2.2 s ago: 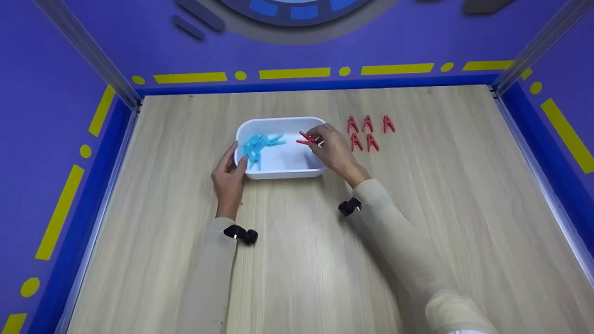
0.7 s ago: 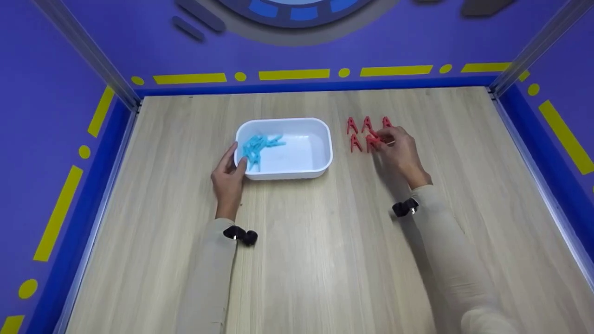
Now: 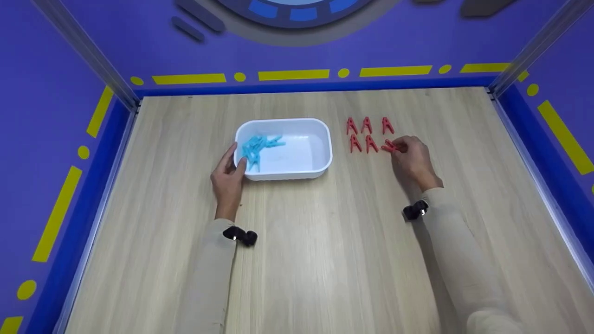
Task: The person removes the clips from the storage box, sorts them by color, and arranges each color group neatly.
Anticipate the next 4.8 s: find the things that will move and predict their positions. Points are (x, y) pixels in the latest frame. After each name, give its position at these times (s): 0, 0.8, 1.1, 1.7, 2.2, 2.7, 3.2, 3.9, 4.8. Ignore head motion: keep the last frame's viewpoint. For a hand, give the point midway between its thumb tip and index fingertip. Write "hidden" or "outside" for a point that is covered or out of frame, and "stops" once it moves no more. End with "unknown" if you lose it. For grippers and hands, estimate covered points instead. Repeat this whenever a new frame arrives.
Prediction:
right hand: (396, 152) (399, 150) (400, 148) (398, 147) (396, 149) (395, 149) (395, 148) (393, 142) (311, 145)

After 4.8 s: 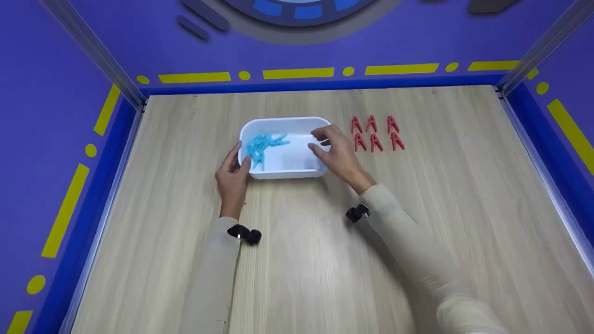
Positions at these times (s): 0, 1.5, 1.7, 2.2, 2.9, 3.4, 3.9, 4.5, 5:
light blue clip: (279, 141) (279, 141) (279, 141) (280, 143) (280, 144) (280, 143) (278, 137) (288, 132) (310, 133)
right hand: (315, 144) (287, 142) (288, 144) (290, 146) (290, 149) (289, 148) (288, 142) (298, 138) (319, 141)

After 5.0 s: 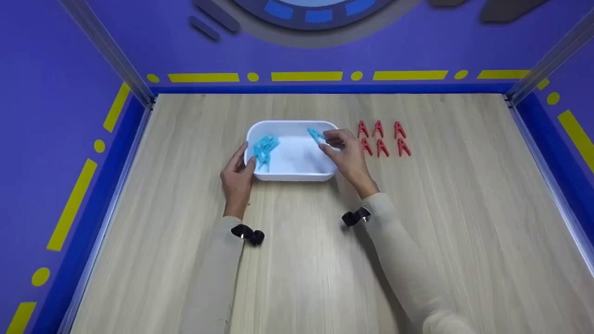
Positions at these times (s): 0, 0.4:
light blue clip: (316, 136) (333, 138)
right hand: (325, 144) (341, 146)

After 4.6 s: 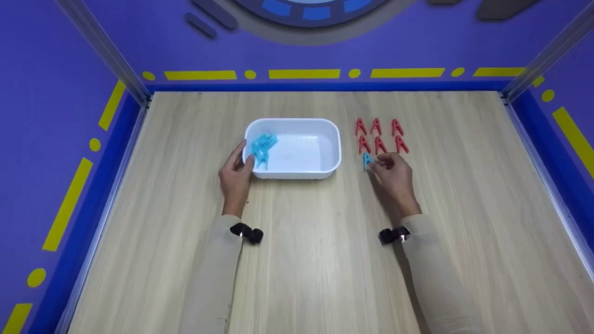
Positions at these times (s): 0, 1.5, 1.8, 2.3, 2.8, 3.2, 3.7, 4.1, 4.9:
right hand: (377, 164) (307, 146) (306, 145) (301, 146) (286, 143) (282, 141) (280, 143) (279, 147) (283, 150)

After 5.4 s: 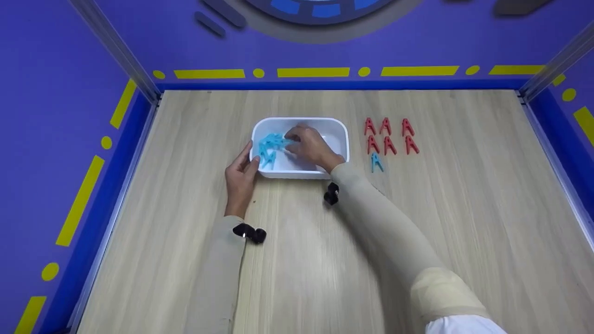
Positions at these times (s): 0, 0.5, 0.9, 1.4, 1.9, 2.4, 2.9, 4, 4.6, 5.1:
light blue clip: (283, 143) (286, 138) (301, 139) (329, 140) (358, 143) (378, 152) (391, 156) (395, 161) stops
right hand: (289, 147) (294, 144) (311, 147) (338, 149) (364, 153) (385, 162) (397, 166) (400, 171) stops

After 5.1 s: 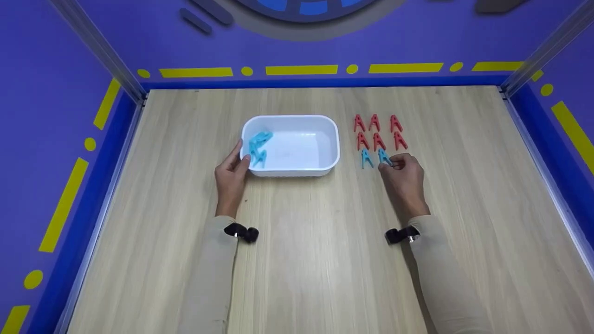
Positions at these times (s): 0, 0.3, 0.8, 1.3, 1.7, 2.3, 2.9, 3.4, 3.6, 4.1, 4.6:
right hand: (389, 166) (390, 164) (378, 146) (340, 139) (314, 143) (286, 150) (271, 152) (269, 157) (269, 160) (272, 160) (280, 154)

